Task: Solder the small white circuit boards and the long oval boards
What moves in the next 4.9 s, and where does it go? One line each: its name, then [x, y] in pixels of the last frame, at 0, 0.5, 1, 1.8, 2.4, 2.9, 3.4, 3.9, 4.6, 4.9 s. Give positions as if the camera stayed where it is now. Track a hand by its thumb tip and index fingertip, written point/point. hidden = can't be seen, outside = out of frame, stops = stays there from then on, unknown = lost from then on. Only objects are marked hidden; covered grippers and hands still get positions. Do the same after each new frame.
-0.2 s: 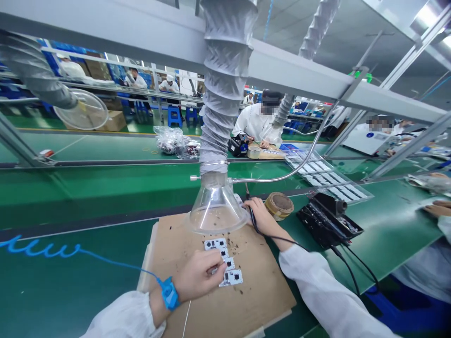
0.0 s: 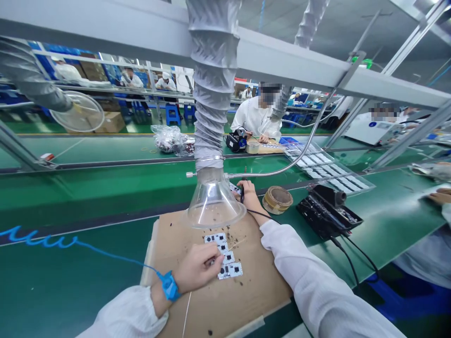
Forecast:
black soldering iron: [242, 193] [241, 195] [261, 214] [254, 228] [254, 232] stops
thin solder wire: [190, 300] [190, 298] [178, 280] [170, 280] stops
long white oval board: [235, 190] hidden hidden hidden [163, 195] stops
left hand: [220, 254]/[213, 267] [220, 253]/[213, 266] [204, 236]/[198, 248] [193, 246]/[184, 259] [195, 249]/[184, 261] [197, 249]/[187, 261] [197, 248]/[188, 260] [199, 246]/[189, 259] [197, 251]/[188, 263] [198, 251]/[191, 263]
right hand: [235, 192]/[237, 187] [236, 197]/[236, 191] [251, 206]/[250, 203] [250, 224]/[253, 228] [248, 230]/[250, 232] [248, 229]/[250, 231] [248, 228]/[250, 230] [248, 227]/[250, 230] [248, 229]/[250, 232] [248, 232]/[250, 234]

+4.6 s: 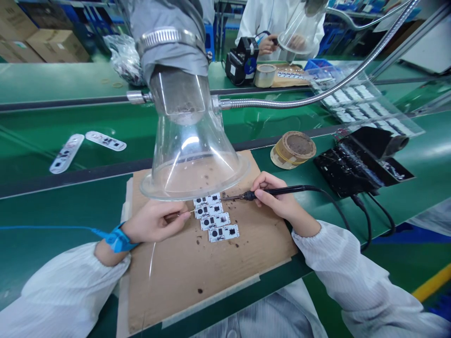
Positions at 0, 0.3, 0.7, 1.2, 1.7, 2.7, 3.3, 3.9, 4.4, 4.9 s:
right hand: [253, 190]/[255, 192] [252, 193]/[254, 194] [252, 195]/[254, 196] [252, 195]/[254, 196] [252, 195]/[255, 197] [252, 195]/[255, 196] [256, 191]/[258, 194] [262, 184]/[264, 189] [253, 192]/[256, 195] [255, 189]/[258, 191]

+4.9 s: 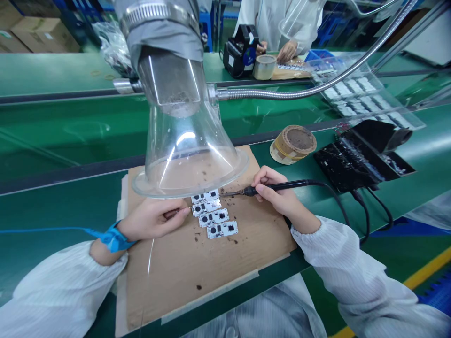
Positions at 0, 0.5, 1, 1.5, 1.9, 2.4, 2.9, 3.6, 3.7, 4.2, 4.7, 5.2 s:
left hand: [185, 210]/[175, 222] [187, 210]/[178, 221] [190, 211]/[183, 222] [193, 213]/[186, 222] stops

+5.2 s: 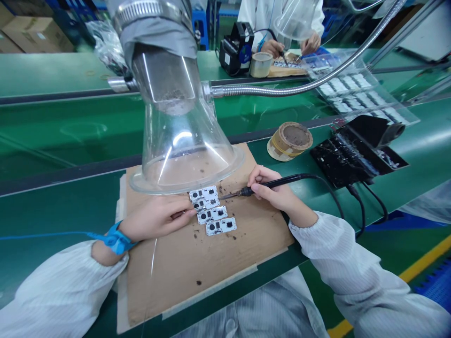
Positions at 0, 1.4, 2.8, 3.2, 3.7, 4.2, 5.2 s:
black soldering iron: [259, 188] [268, 178] [270, 200] [269, 204] [268, 204] [268, 203] [267, 200]
thin solder wire: [155, 246] [155, 245] [158, 254] [157, 257] [157, 257] [158, 256] [161, 258]
left hand: [194, 212]/[187, 220] [193, 210]/[185, 219] [202, 223]/[192, 233] [203, 222]/[190, 232] [203, 222]/[192, 230] [203, 222]/[191, 230] [206, 219]/[198, 225]
right hand: [249, 185]/[252, 187] [261, 171]/[262, 176] [261, 194]/[264, 199] [260, 199]/[263, 203] [259, 198]/[262, 203] [259, 197]/[262, 201] [258, 194]/[261, 199]

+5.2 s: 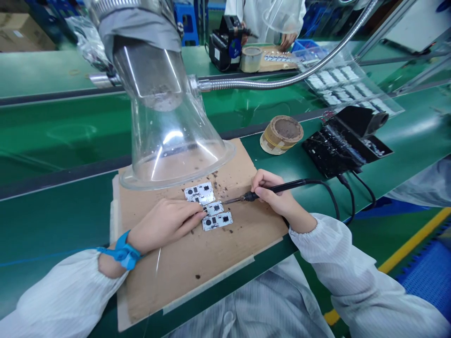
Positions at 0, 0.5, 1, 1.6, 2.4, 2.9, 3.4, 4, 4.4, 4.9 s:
black soldering iron: [261, 192] [261, 192] [263, 190] [264, 189] [288, 178] [333, 181] [323, 169] [290, 232] [282, 218] [283, 216]
thin solder wire: [159, 254] [160, 253] [159, 253] [158, 254] [158, 251] [160, 254] [164, 251] [155, 263] [155, 256] [155, 256]
left hand: [203, 214]/[195, 221] [203, 211]/[195, 218] [201, 211]/[195, 217] [198, 215]/[194, 219] [200, 213]/[196, 218] [199, 216]/[197, 221] [196, 211]/[197, 213] [201, 221]/[200, 223] [202, 218]/[204, 222] [200, 217]/[200, 221]
right hand: [252, 187]/[255, 192] [252, 187]/[255, 192] [252, 183]/[255, 189] [253, 181]/[256, 187] [280, 167]/[282, 173] [329, 165]/[323, 172] [319, 154]/[318, 147] [274, 225]/[275, 218] [266, 209]/[265, 206] [268, 209]/[268, 206]

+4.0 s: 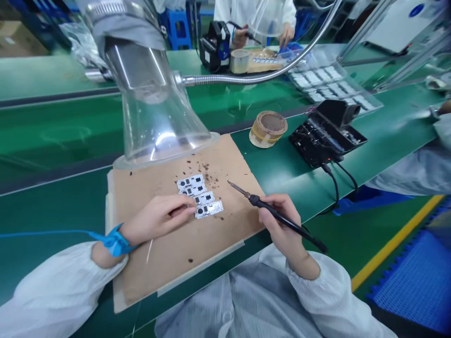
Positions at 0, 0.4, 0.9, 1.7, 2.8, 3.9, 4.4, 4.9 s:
black soldering iron: [276, 214] [268, 202] [269, 200] [262, 200] [260, 203] [260, 204] [260, 203] [264, 199]
left hand: [193, 209]/[193, 212] [195, 206]/[197, 211] [193, 205]/[193, 210] [192, 205]/[185, 211] stops
right hand: [261, 208]/[262, 203] [253, 195]/[253, 193] [256, 195]/[256, 193] [246, 196]/[248, 192] [241, 198]/[243, 195] [241, 197]/[243, 194] [241, 198]/[243, 194] [251, 193]/[252, 189]

